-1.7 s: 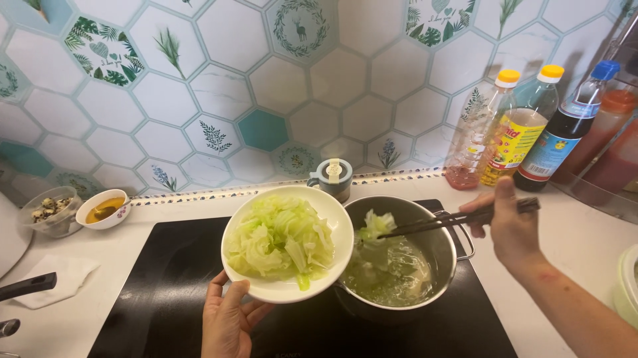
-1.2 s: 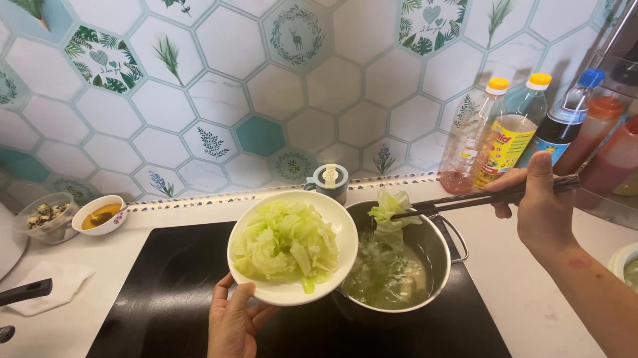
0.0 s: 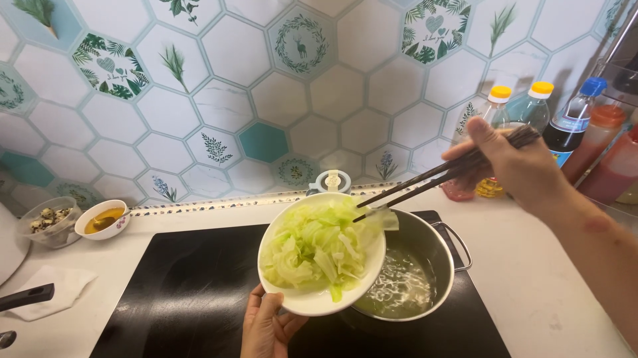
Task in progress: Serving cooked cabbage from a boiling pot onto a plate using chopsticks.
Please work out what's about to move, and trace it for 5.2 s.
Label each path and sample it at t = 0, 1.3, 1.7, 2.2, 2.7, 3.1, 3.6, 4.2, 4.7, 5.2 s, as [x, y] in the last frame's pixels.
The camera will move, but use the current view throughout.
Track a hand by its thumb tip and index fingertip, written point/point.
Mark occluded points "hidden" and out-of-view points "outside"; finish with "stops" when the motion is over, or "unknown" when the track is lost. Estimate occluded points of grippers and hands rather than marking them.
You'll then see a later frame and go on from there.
white plate of cabbage: [321, 255] [318, 255] [313, 251] [308, 253] [283, 251] [282, 255] [282, 253] [309, 255] [344, 262] [325, 257]
pair of dark chopsticks: [449, 171] [413, 203] [407, 252] [466, 178] [402, 268] [389, 264] [451, 229] [493, 199] [420, 192] [441, 177]
clump of cooked cabbage: hidden hidden hidden hidden hidden hidden [372, 243] [391, 217] [325, 222] hidden
left hand: [279, 291]/[273, 280] [275, 289]/[267, 279] [276, 289]/[269, 280] [269, 290]/[260, 281] [245, 293]/[236, 284] [244, 296]/[236, 288] [244, 294]/[234, 286] [269, 287]/[258, 277] [298, 292]/[285, 278] [280, 289]/[272, 276]
right hand: [476, 122]/[451, 157] [423, 218]/[419, 203] [414, 288]/[407, 265] [491, 159]/[479, 162] [400, 247]/[393, 255] [389, 250]/[387, 256] [480, 198]/[455, 223] [536, 157]/[499, 191] [428, 173]/[421, 184] [477, 150]/[454, 166]

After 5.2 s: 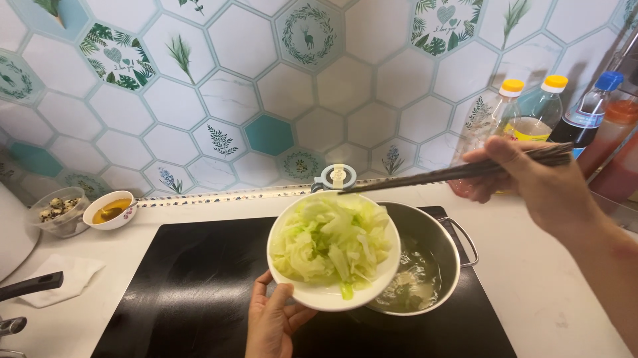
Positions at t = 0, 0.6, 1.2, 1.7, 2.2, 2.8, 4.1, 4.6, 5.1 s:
white plate of cabbage: [334, 251] [292, 244] [292, 247] [295, 243] [315, 241] [339, 238] [298, 252] [290, 255] [316, 258]
pair of dark chopsticks: [457, 172] [441, 268] [409, 245] [476, 221] [499, 201] [428, 223] [395, 261] [437, 233] [480, 194]
clump of cooked cabbage: hidden hidden [366, 248] [392, 224] [400, 204] [339, 255] hidden hidden hidden
piece of cooked cabbage: hidden hidden hidden hidden hidden hidden hidden [362, 242] [365, 207]
left hand: [289, 281]/[280, 269] [253, 284]/[243, 272] [252, 286]/[241, 276] [257, 280]/[247, 271] [277, 273]/[265, 264] [295, 264]/[286, 256] [254, 287]/[247, 277] [247, 291]/[241, 282] [270, 289]/[263, 277]
right hand: [496, 144]/[471, 160] [430, 252]/[423, 259] [415, 226]/[409, 233] [513, 196]/[486, 215] [550, 169]/[511, 197] [448, 205]/[437, 215] [397, 247]/[389, 248] [474, 198]/[447, 227] [547, 154]/[501, 191]

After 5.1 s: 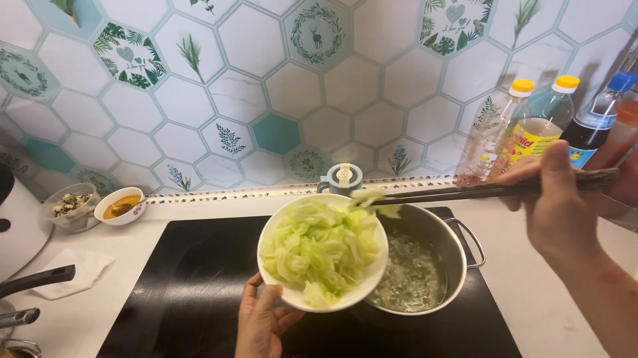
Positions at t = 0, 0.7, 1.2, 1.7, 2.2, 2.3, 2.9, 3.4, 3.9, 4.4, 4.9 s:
white plate of cabbage: [323, 253] [307, 250] [300, 251] [298, 250] [308, 254] [301, 252] [298, 247] [294, 248] [293, 247] [293, 251] [327, 259]
pair of dark chopsticks: [490, 190] [499, 192] [432, 250] [448, 228] [462, 214] [466, 235] [404, 246] [447, 243] [404, 236] [451, 222] [441, 178]
piece of cooked cabbage: hidden hidden hidden hidden hidden hidden hidden hidden hidden [370, 228] [332, 195]
left hand: [277, 281]/[270, 270] [262, 283]/[256, 272] [256, 285]/[250, 275] [255, 285]/[248, 275] [260, 286]/[255, 275] [256, 287]/[250, 275] [254, 283]/[248, 270] [253, 284]/[245, 274] [250, 284]/[244, 273] [250, 287]/[243, 275] [280, 292]/[271, 275]
right hand: [561, 149]/[512, 188] [518, 168]/[497, 172] [432, 235]/[427, 246] [484, 197]/[457, 223] [480, 190]/[469, 192] [468, 212]/[458, 217] [405, 233]/[400, 242] [438, 228]/[439, 237] [407, 219]/[401, 229] [484, 190]/[453, 220] [490, 132]/[446, 169]

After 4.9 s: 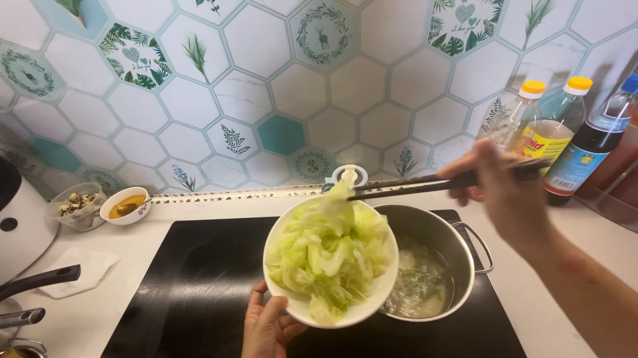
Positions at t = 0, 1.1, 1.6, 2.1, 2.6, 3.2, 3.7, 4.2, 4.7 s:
white plate of cabbage: [331, 262] [302, 255] [302, 256] [300, 254] [328, 254] [329, 255] [324, 255] [314, 255] [316, 252]
pair of dark chopsticks: [449, 182] [489, 228] [443, 230] [464, 222] [421, 210] [420, 203] [484, 168] [440, 246] [488, 210]
piece of cooked cabbage: hidden hidden hidden [383, 232] [318, 222] hidden hidden hidden hidden
left hand: [284, 295]/[275, 278] [260, 296]/[252, 279] [259, 294]/[251, 278] [258, 293]/[249, 278] [281, 284]/[273, 273] [283, 285]/[276, 276] [277, 283]/[272, 273] [269, 285]/[263, 274] [269, 280]/[264, 270]
right hand: [500, 136]/[453, 173] [502, 204]/[488, 207] [444, 210]/[439, 225] [493, 190]/[467, 217] [451, 176]/[428, 194] [438, 187]/[425, 192] [545, 117]/[503, 153] [449, 230]/[442, 237] [526, 176]/[500, 199]

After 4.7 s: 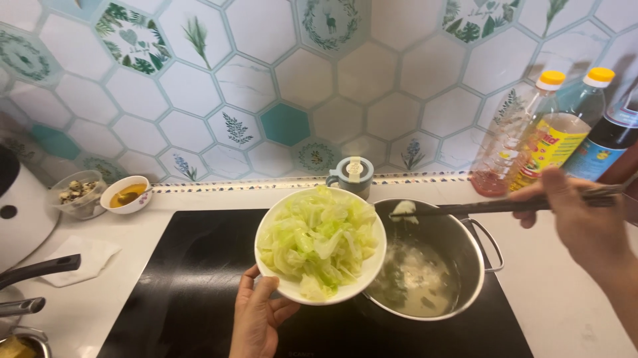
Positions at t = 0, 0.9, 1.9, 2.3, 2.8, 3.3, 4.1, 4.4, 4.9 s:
white plate of cabbage: [321, 246] [307, 239] [302, 241] [302, 242] [302, 244] [338, 248] [317, 242] [307, 241] [311, 245]
pair of dark chopsticks: [503, 206] [491, 263] [424, 239] [422, 231] [469, 219] [496, 185] [520, 168] [474, 267] [470, 224]
piece of cooked cabbage: hidden hidden hidden hidden [383, 222] [366, 213] hidden hidden hidden
left hand: [272, 273]/[267, 263] [260, 274]/[254, 262] [258, 277]/[250, 267] [258, 278]/[251, 266] [256, 278]/[250, 267] [287, 277]/[280, 263] [270, 277]/[264, 264] [262, 278]/[255, 266] [266, 279]/[259, 267]
right hand: [548, 170]/[517, 195] [494, 250]/[490, 247] [431, 228]/[423, 226] [437, 209]/[426, 223] [505, 190]/[476, 216] [562, 125]/[517, 166] [565, 129]/[531, 155] [470, 253]/[473, 258] [504, 190]/[478, 215]

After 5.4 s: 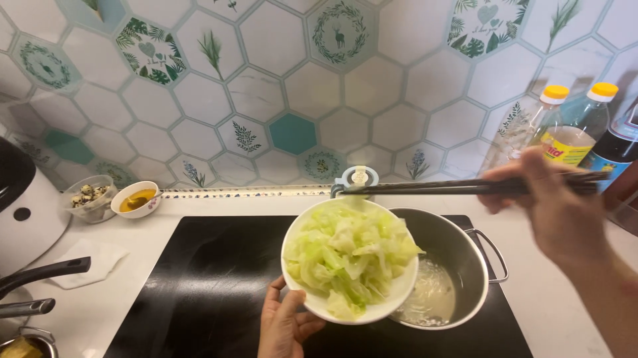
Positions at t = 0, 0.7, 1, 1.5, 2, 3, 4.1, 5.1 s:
white plate of cabbage: [350, 262] [353, 263] [350, 262] [316, 249] [312, 252] [375, 264] [367, 246] [383, 241]
pair of dark chopsticks: [474, 187] [540, 191] [493, 260] [440, 249] [453, 259] [503, 198] [535, 262] [508, 228]
left hand: [301, 289]/[292, 274] [302, 290]/[306, 273] [300, 284]/[303, 268] [266, 279]/[270, 263] [264, 282]/[267, 267] [320, 289]/[324, 267] [331, 283]/[324, 265] [344, 251]/[339, 237]
right hand: [533, 153]/[492, 178] [568, 162]/[544, 177] [489, 256]/[481, 248] [450, 228]/[442, 244] [461, 249]/[453, 252] [565, 156]/[508, 183] [552, 273]/[549, 268] [513, 221]/[497, 213]

